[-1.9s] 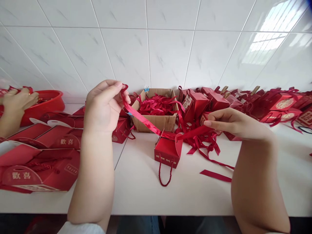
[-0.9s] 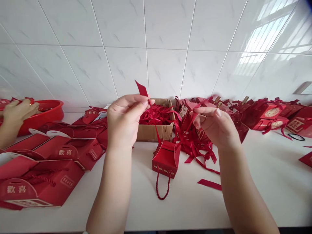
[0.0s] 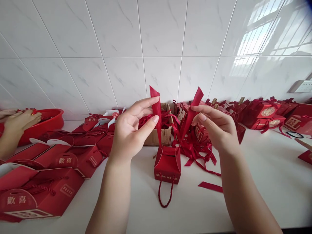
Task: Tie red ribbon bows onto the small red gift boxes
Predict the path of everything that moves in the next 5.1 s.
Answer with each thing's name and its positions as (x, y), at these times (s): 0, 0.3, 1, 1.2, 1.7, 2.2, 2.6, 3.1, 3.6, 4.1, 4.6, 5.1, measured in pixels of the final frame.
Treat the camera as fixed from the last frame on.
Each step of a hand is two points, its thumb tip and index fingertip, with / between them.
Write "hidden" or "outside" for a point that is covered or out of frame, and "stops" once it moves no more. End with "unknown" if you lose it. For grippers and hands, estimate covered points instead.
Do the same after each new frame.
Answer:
red satin ribbon: (159, 133) (160, 135) (161, 135) (161, 136) (163, 135) (177, 122) (177, 122) (178, 124) (171, 132) (170, 132) (173, 123) (172, 155)
left hand: (159, 118)/(158, 99) (158, 116)/(158, 98) (161, 117)/(159, 98) (161, 116)/(159, 98) (169, 118)/(166, 110) (179, 123)/(170, 109) (177, 123)/(178, 119) (180, 126)/(179, 123) (167, 127)/(164, 137) (166, 132)/(173, 137) (159, 123)/(159, 119) (119, 159)/(123, 157)
right hand: (200, 117)/(192, 109) (200, 116)/(193, 109) (198, 117)/(193, 109) (199, 116)/(194, 109) (189, 119)/(191, 104) (179, 127)/(175, 127) (181, 121)/(176, 127) (183, 120)/(180, 128) (179, 135)/(177, 137) (180, 132)/(174, 131) (195, 119)/(190, 121) (215, 154)/(216, 163)

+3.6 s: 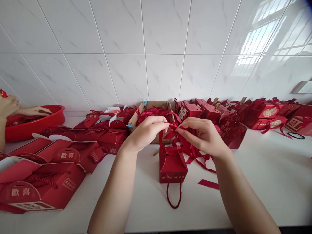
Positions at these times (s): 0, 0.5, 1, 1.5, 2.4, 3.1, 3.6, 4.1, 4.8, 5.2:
small red gift box with cord handle: (173, 166) (173, 166) (173, 166) (173, 166) (173, 166) (173, 168) (178, 170) stops
red satin ribbon: (173, 129) (172, 129) (175, 120) (172, 152) (173, 153) (175, 153) (175, 151) (175, 151) (171, 155) (179, 149)
left hand: (169, 124)/(166, 134) (168, 129)/(174, 134) (161, 120)/(161, 116) (120, 155)/(124, 154) (147, 153)/(147, 149) (170, 152)/(161, 149) (172, 148)/(172, 145) (171, 146)/(168, 147) (165, 156)/(159, 157) (184, 135)/(182, 141)
right hand: (181, 132)/(178, 135) (181, 129)/(175, 129) (197, 117)/(192, 119) (215, 153)/(216, 161) (203, 152)/(201, 148) (185, 155)/(187, 162) (178, 154)/(173, 151) (178, 154)/(179, 157) (176, 155)/(173, 155) (176, 159)/(180, 166)

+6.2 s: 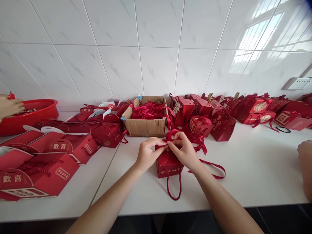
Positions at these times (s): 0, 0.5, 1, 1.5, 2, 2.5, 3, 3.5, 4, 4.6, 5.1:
small red gift box with cord handle: (169, 162) (167, 163) (166, 164) (163, 163) (161, 165) (162, 165) (164, 169) stops
red satin ribbon: (168, 140) (164, 145) (164, 145) (164, 143) (165, 146) (166, 145) (169, 149) (168, 150) stops
left hand: (166, 146)/(166, 146) (165, 147)/(163, 147) (164, 145)/(164, 146) (162, 147)/(161, 146) (162, 149)/(162, 149) (162, 148)/(161, 151) (165, 149)/(166, 152) (164, 149)/(163, 154) (165, 150)/(163, 156) (166, 147)/(169, 155) (168, 153)/(160, 157)
right hand: (168, 142)/(173, 143) (166, 148)/(163, 148) (165, 147)/(164, 153) (165, 144)/(161, 148) (170, 147)/(167, 145) (173, 143)/(174, 145) (170, 139)/(166, 143) (170, 149)/(166, 146) (174, 148)/(167, 156) (173, 150)/(169, 163) (173, 151)/(168, 164)

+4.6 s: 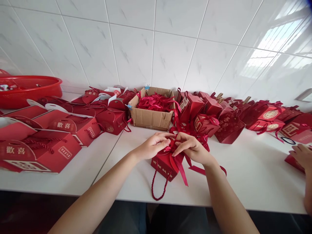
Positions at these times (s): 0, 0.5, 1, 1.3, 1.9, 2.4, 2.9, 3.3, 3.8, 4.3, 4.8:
left hand: (171, 141)/(172, 149) (172, 147)/(163, 149) (171, 142)/(173, 148) (172, 141)/(167, 151) (173, 146)/(162, 149) (176, 145)/(160, 148) (175, 148)/(159, 148) (175, 150)/(159, 149) (173, 146)/(159, 148) (174, 142)/(161, 148) (162, 127)/(157, 143)
right hand: (178, 144)/(172, 156) (177, 146)/(172, 157) (178, 146)/(172, 158) (178, 146)/(172, 158) (179, 147)/(172, 158) (180, 142)/(173, 146) (177, 139)/(176, 135) (178, 136)/(180, 135) (177, 135)/(179, 136) (177, 134)/(181, 131) (197, 126)/(190, 126)

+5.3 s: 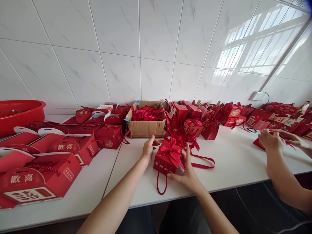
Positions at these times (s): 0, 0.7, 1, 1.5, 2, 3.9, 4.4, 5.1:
small red gift box with cord handle: (168, 161) (231, 144) (229, 141) (227, 138) stops
red satin ribbon: (171, 150) (237, 137) (233, 134) stops
small red gift box with cord handle: (40, 179) (40, 179) (40, 179) (40, 179) (40, 179) (133, 167) (137, 167) (150, 164)
red satin ribbon: (212, 163) (212, 163) (212, 163) (212, 163) (212, 163) (212, 163) (212, 163) (198, 162)
left hand: (154, 135)/(157, 144) (155, 136)/(158, 145) (155, 137)/(158, 145) (159, 139)/(162, 148) unknown
right hand: (169, 175)/(188, 145) (222, 146)/(254, 144) (219, 146)/(243, 147) unknown

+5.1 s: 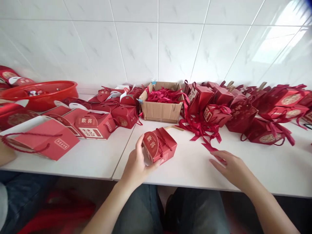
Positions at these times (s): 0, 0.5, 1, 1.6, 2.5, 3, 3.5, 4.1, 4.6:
small red gift box with cord handle: (159, 146) (179, 134) (179, 134) (181, 129) (179, 136) (179, 137) (178, 138) (178, 137) (178, 135)
red satin ribbon: (214, 153) (221, 137) (232, 84) (222, 92) (204, 126) (206, 126) (201, 126) (197, 125) (189, 115)
left hand: (160, 159)/(144, 134) (173, 124)/(162, 112) (171, 133)/(172, 132) (191, 148)/(189, 147) (181, 120)/(177, 120) (180, 127)/(179, 127) (181, 125)/(179, 129) (182, 120)/(178, 123) (171, 95)/(170, 101)
right hand: (209, 158)/(208, 154) (220, 124)/(219, 125) (230, 82)/(234, 85) (220, 87)/(222, 89) (197, 117)/(203, 122) (199, 118)/(204, 123) (195, 119)/(201, 124) (196, 122)/(193, 126) (198, 120)/(194, 123)

